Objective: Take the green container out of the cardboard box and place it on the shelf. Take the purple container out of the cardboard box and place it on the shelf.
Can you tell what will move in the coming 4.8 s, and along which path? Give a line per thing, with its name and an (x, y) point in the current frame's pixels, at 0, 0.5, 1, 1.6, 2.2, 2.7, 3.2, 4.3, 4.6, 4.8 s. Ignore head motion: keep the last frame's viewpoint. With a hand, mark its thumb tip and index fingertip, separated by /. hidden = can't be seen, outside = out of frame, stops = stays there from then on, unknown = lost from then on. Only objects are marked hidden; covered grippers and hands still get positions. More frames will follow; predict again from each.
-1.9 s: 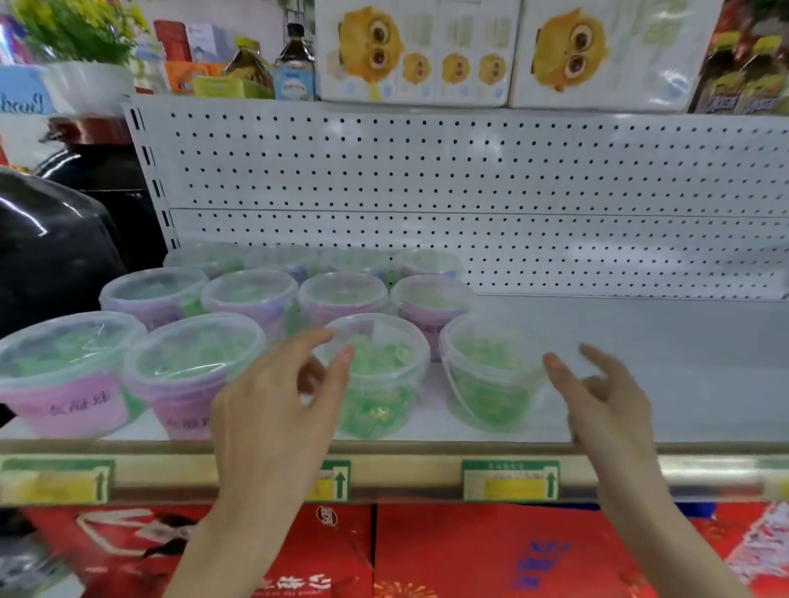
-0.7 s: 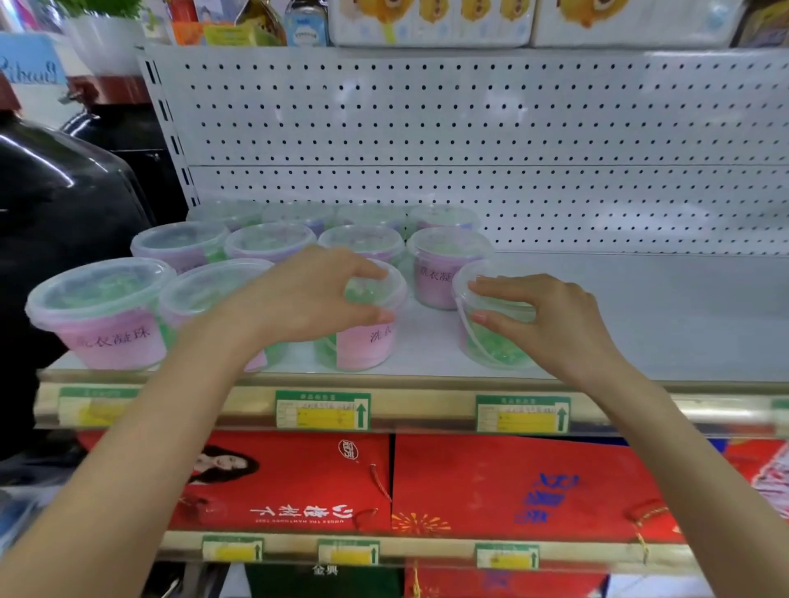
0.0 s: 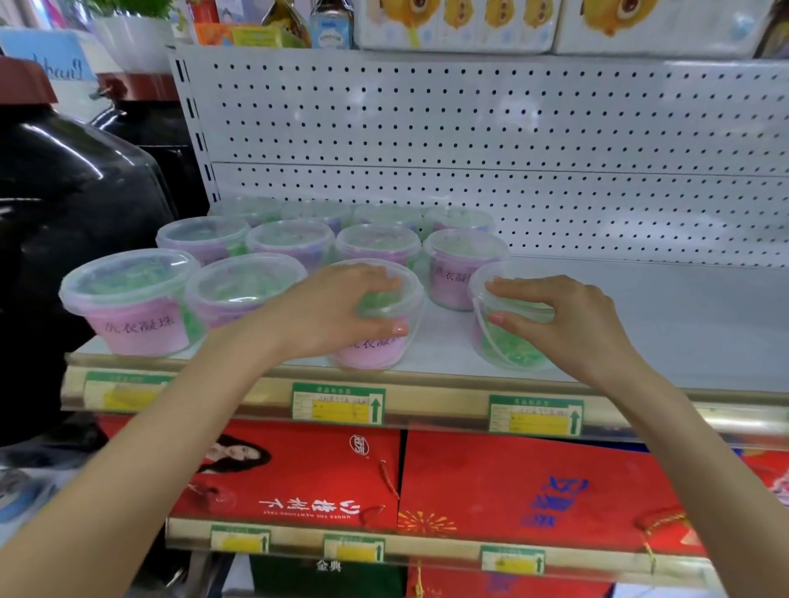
clear tub of green laundry pods: (517, 317) (509, 317) (484, 322) stops
left hand: (413, 327)/(415, 276) (399, 329)/(410, 276) (400, 315)/(407, 276) (407, 317)/(410, 277) (402, 252)/(399, 240) (405, 253)/(401, 236) (428, 227)/(416, 206) outside outside outside
right hand: (490, 311)/(487, 280) (471, 304)/(483, 278) (472, 326)/(456, 286) (484, 332)/(457, 292) (441, 241)/(442, 232) (447, 247)/(441, 238) (507, 216)/(494, 209) outside outside outside

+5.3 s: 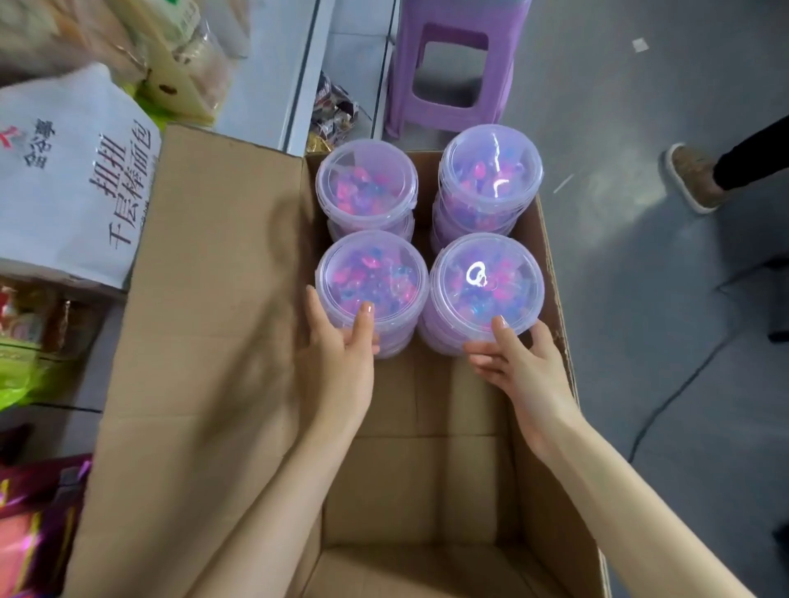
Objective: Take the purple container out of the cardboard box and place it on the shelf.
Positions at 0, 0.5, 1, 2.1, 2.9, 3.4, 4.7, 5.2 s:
clear tub of purple laundry pods: (371, 284) (369, 343) hidden hidden hidden hidden hidden hidden
clear tub of purple laundry pods: (486, 290) (507, 337) hidden hidden hidden hidden hidden hidden
left hand: (366, 298)/(308, 281) (360, 382)/(342, 353) unknown
right hand: (494, 317)/(495, 314) (534, 376)/(521, 352) unknown

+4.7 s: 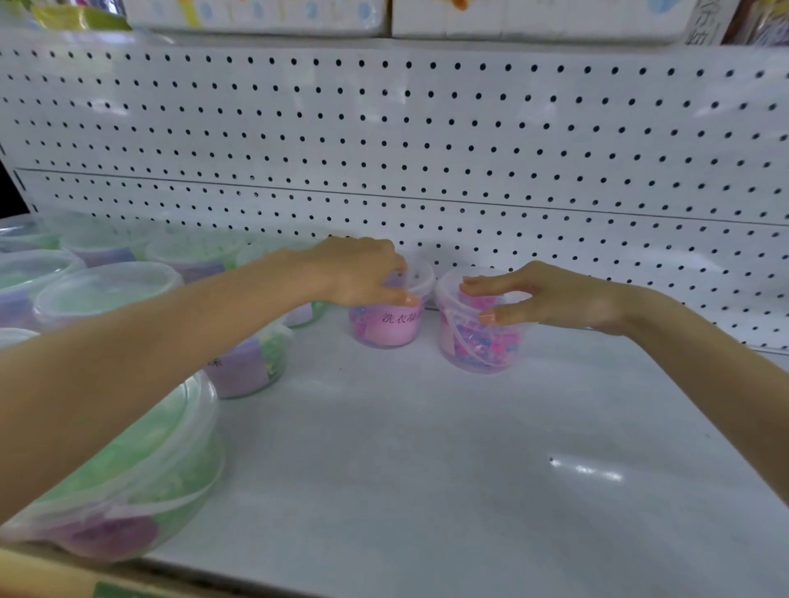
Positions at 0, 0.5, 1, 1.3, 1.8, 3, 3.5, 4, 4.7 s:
clear tub of purple laundry pods: (482, 321) (480, 319) (470, 311) (468, 311) (467, 305) hidden hidden hidden hidden
left hand: (417, 297)/(399, 275) (392, 295)/(396, 258) stops
right hand: (477, 322)/(454, 291) (479, 321)/(453, 287) (450, 305)/(440, 276) (449, 296)/(446, 277) (457, 302)/(434, 274) unknown

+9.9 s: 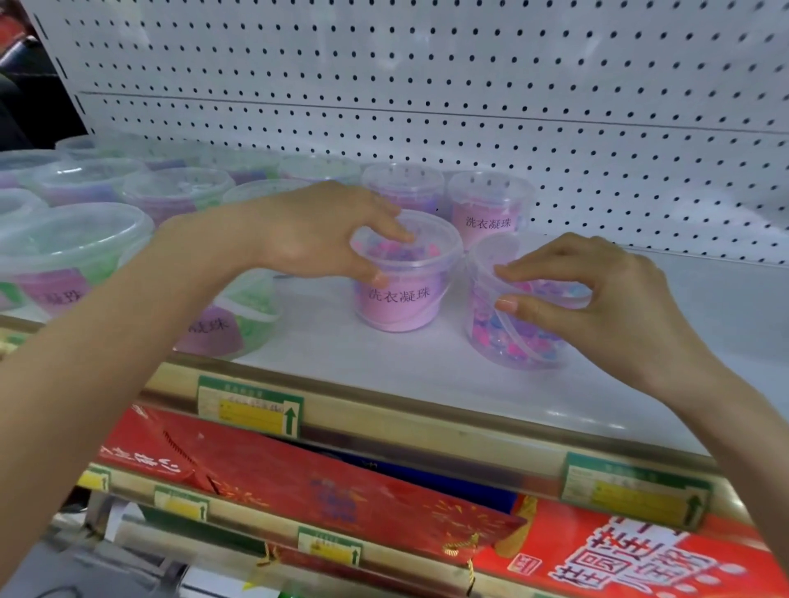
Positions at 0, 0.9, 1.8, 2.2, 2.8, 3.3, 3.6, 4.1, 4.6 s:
clear tub of purple laundry pods: (403, 271) (370, 228) (354, 228) (357, 225) stops
clear tub of purple laundry pods: (526, 301) (476, 256) (451, 244) (450, 236) (474, 234) stops
left hand: (396, 278)/(424, 231) (378, 240)/(393, 209) (378, 234)/(396, 204) (377, 239)/(396, 205) (446, 238)/(459, 171) outside outside outside outside
right hand: (500, 297)/(494, 274) (457, 248)/(474, 243) (461, 253)/(470, 236) (457, 245)/(461, 221) (541, 263)/(554, 203) outside outside outside outside

